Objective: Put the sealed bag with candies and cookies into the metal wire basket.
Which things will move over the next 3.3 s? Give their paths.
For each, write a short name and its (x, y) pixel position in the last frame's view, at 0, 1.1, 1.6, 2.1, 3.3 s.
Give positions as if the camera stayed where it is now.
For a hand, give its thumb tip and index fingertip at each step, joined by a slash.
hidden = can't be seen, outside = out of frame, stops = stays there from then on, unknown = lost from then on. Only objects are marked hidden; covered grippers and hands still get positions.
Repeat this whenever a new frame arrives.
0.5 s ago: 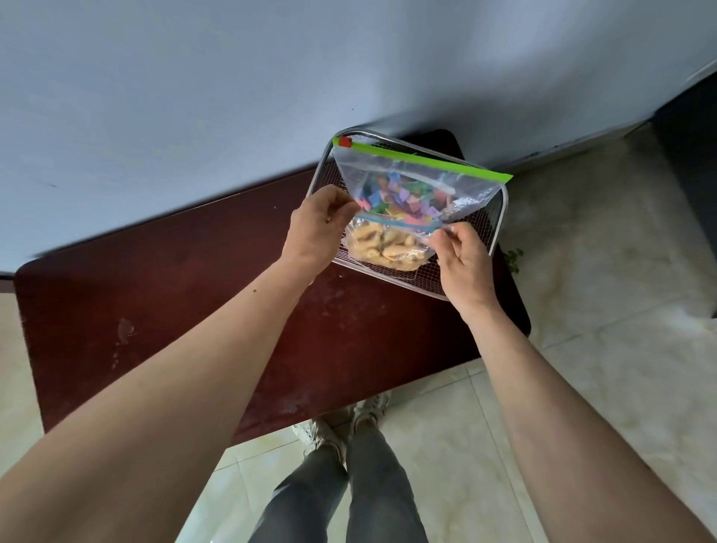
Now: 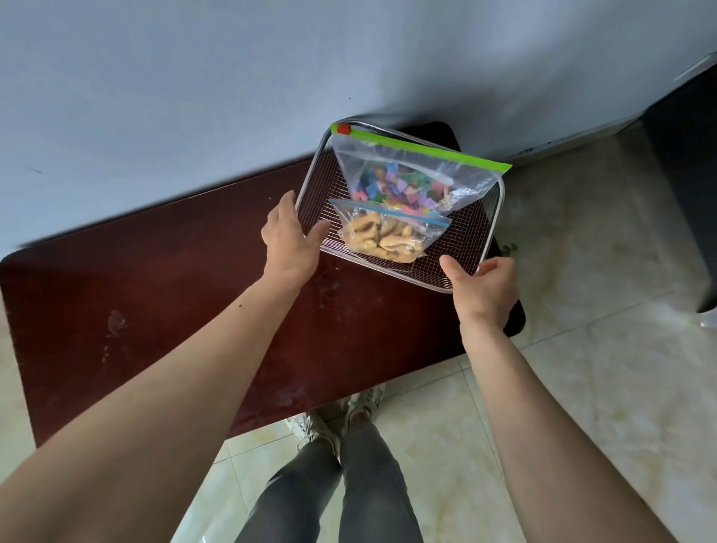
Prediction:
metal wire basket: (400, 205) (345, 200) (283, 231) (257, 246) (223, 228)
small blue-zip bag of cookies: (385, 233) (340, 239) (287, 264) (264, 276) (233, 259)
large green-zip bag of colorful candies: (408, 176) (347, 186) (278, 208) (245, 225) (204, 203)
left hand: (323, 221)/(291, 194) (282, 267)/(259, 256) (237, 304)/(213, 296) (223, 320)/(200, 320) (203, 308)/(175, 304)
right hand: (447, 255)/(480, 268) (392, 277)/(407, 267) (348, 287)/(361, 275) (324, 289)/(337, 280) (289, 275)/(310, 262)

